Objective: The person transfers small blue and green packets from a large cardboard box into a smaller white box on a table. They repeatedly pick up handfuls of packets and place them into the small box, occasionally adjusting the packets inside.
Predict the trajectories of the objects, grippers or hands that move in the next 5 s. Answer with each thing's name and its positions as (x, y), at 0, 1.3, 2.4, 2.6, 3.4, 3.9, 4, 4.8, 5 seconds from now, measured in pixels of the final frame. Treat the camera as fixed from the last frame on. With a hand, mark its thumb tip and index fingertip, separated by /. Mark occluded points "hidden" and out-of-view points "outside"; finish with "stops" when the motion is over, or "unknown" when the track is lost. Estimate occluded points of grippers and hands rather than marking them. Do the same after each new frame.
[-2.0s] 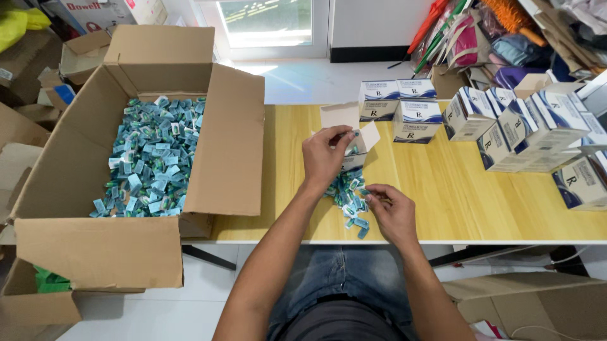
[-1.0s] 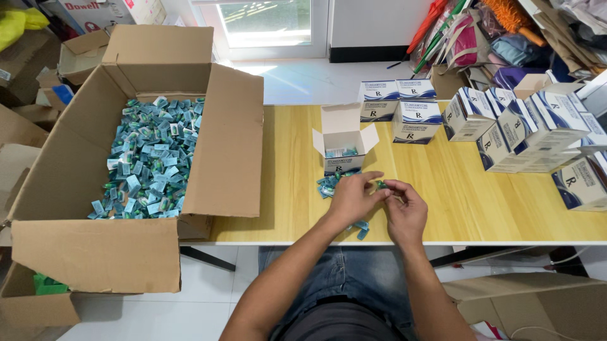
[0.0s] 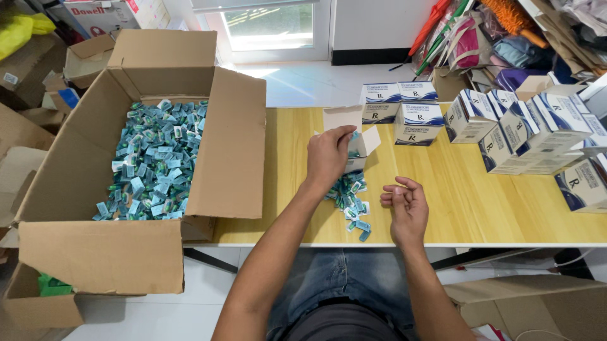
small bunch of blue-green packets: hidden (365, 180) (381, 148) (376, 152) (368, 157) (375, 158) stops
left hand: (349, 133)/(354, 125) (344, 186)/(336, 177) (339, 163)/(338, 156) (339, 165)/(337, 162) (338, 165)/(338, 161) (338, 164)/(337, 159) (341, 166)/(338, 161) (336, 165)/(330, 153) (331, 161)/(315, 138)
right hand: (397, 189)/(396, 180) (355, 174)/(359, 169) (372, 135)/(373, 138) (366, 139)/(369, 139) (352, 146)/(357, 142) (364, 143)/(371, 133) (360, 144)/(369, 139) (358, 140)/(364, 143) (361, 141)/(364, 145)

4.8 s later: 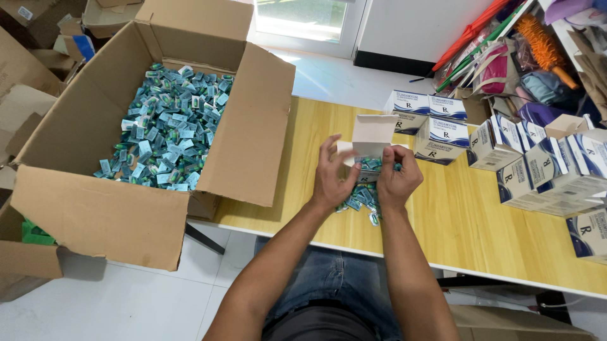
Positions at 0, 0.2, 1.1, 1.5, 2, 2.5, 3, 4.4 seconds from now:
small white open Rx box: (371, 156) (371, 157) (367, 158) (344, 141) (352, 142) (358, 144) (360, 144) (366, 152)
left hand: (359, 166)/(354, 152) (353, 161)/(341, 135) (353, 166)/(353, 146) (328, 149)/(316, 138) (339, 154)/(337, 132) (350, 161)/(351, 138) (344, 160)/(345, 138) (351, 164)/(346, 143)
right hand: (387, 145)/(391, 149) (389, 146)/(390, 151) (383, 155)/(385, 142) (378, 151)/(384, 146) (366, 208)/(386, 180) (382, 206)/(388, 199) (391, 201)/(391, 193) (390, 208)/(397, 191)

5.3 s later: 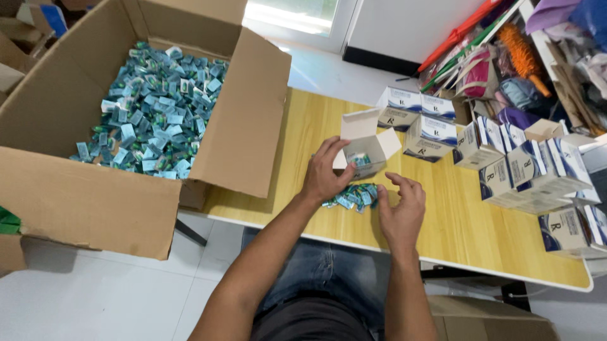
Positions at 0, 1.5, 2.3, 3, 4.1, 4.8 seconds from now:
right hand: (379, 187)/(388, 173) (376, 206)/(378, 197) (359, 213)/(378, 191) (390, 183)/(391, 176) (357, 205)/(363, 190) (374, 168)/(383, 154)

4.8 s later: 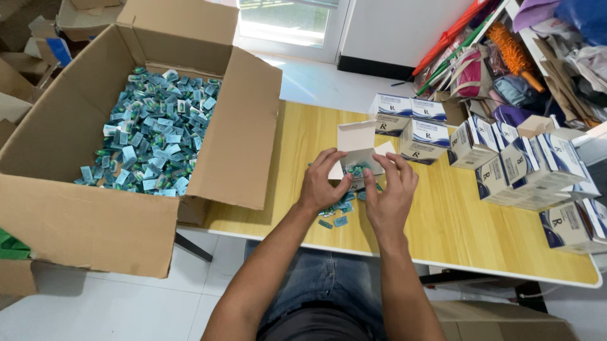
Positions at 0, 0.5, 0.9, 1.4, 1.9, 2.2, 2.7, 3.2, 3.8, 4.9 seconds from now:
left hand: (349, 175)/(345, 154) (348, 173)/(342, 152) (348, 173)/(343, 152) (348, 172)/(341, 151) (347, 171)/(341, 151) (347, 171)/(341, 151) (347, 172)/(341, 152) (348, 172)/(342, 152) (347, 172)/(341, 152) (339, 171)/(323, 149)
right hand: (367, 173)/(375, 159) (328, 221)/(343, 199) (348, 206)/(355, 191) (349, 170)/(362, 158) (360, 223)/(373, 202) (355, 205)/(361, 186) (359, 199)/(361, 194) (366, 161)/(367, 157) (369, 163)/(369, 155) (353, 204)/(351, 197)

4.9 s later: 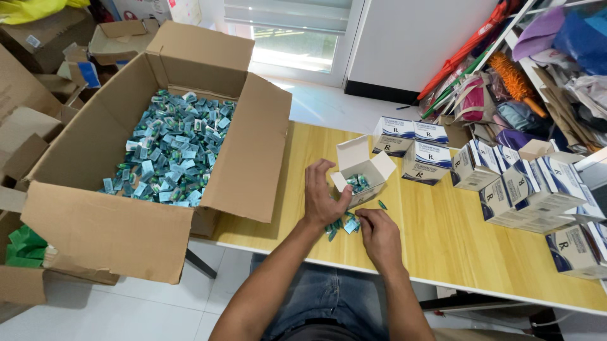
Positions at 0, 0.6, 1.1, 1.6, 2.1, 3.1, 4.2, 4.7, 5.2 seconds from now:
small bunch of blue-green packets: (350, 224) (349, 221) (357, 215) (366, 209) (375, 202) (365, 149) (368, 153) hidden hidden
left hand: (348, 186)/(333, 164) (372, 255)/(357, 216) (371, 233)/(370, 220) (371, 227)/(367, 226) (389, 208)/(382, 201) (389, 147)/(375, 150) (393, 148)/(382, 149) (351, 202)/(321, 173) (368, 247)/(338, 190)
right hand: (361, 219)/(359, 212) (384, 208)/(384, 202) (378, 209)/(384, 201) (386, 206)/(390, 200) (395, 206)/(393, 200) (389, 206)/(389, 202) (384, 208)/(386, 203) (378, 210)/(382, 201) (377, 210)/(381, 201)

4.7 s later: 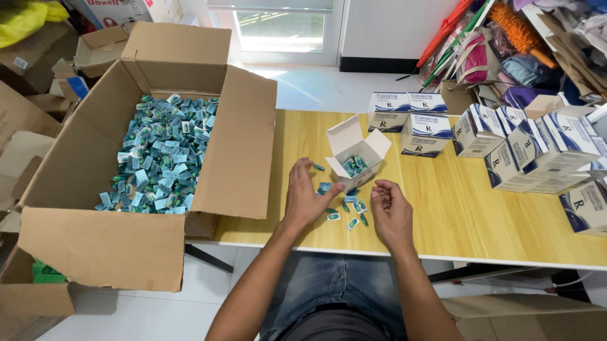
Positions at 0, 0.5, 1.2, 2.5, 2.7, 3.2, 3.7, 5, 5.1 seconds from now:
small bunch of blue-green packets: (343, 212) (348, 215) (347, 202) (313, 150) (335, 137) (346, 125) (342, 116) hidden hidden
left hand: (344, 186)/(312, 160) (366, 230)/(331, 176) (356, 210)/(347, 198) (326, 136)/(322, 141) (353, 126)/(346, 130) (363, 111)/(357, 120) (354, 99)/(357, 118) (351, 204)/(332, 187) (359, 212)/(334, 185)

